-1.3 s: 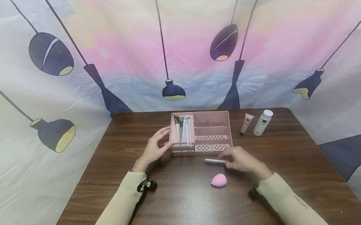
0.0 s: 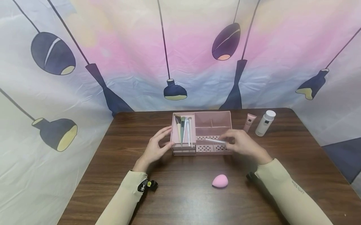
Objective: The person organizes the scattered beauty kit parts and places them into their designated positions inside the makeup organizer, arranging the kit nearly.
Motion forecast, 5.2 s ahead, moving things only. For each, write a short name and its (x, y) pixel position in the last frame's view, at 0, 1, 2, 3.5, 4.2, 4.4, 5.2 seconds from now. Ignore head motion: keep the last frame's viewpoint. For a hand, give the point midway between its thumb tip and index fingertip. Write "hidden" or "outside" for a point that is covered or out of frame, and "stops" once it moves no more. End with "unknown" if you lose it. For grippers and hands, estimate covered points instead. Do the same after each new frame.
slim silver makeup pen: (217, 141) (213, 129) (210, 138) stops
right hand: (218, 142) (214, 131) (213, 131) (213, 143) (212, 152) (212, 156) (210, 170)

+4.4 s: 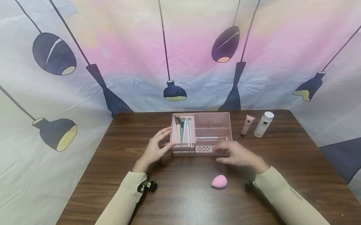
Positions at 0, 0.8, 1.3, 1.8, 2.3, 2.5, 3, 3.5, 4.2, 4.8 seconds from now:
pink makeup sponge: (219, 182) (219, 182) (219, 182) (219, 183) (219, 183) (219, 181) (216, 172) (209, 156) (204, 145) (204, 148)
right hand: (211, 156) (209, 170) (211, 179) (213, 186) (213, 185) (213, 183) (210, 173) (203, 156) (197, 145) (196, 146)

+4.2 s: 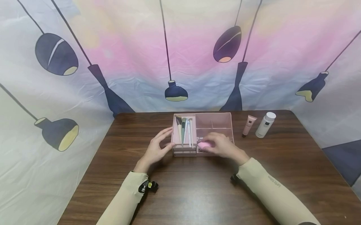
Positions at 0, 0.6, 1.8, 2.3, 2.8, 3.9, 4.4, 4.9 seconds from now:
right hand: (198, 146) (197, 146) (209, 134) (221, 125) (235, 114) (248, 115) (249, 119) (248, 121)

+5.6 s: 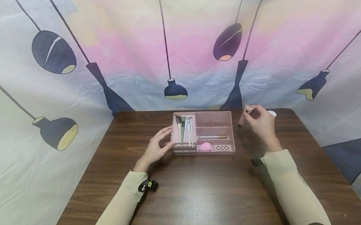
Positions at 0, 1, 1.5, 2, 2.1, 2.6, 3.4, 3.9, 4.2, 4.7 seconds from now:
pink cosmetic tube: (245, 116) (223, 108) (207, 109) (198, 113) (197, 115) stops
right hand: (244, 110) (221, 102) (204, 102) (193, 109) (193, 112) (193, 115) (196, 113) (204, 111) (209, 108) (221, 103)

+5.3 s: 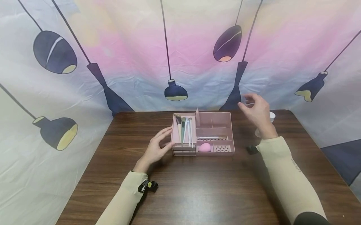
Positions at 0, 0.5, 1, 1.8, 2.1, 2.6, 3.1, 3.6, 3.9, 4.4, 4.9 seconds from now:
white cosmetic bottle: (266, 125) (266, 125) (266, 125) (266, 125) (266, 125) (264, 125) (264, 125) (258, 117) (250, 113) (233, 110) (225, 111)
right hand: (238, 99) (248, 99) (258, 103) (265, 111) (266, 113) (266, 116) (266, 116) (259, 107) (249, 103) (232, 101) (223, 101)

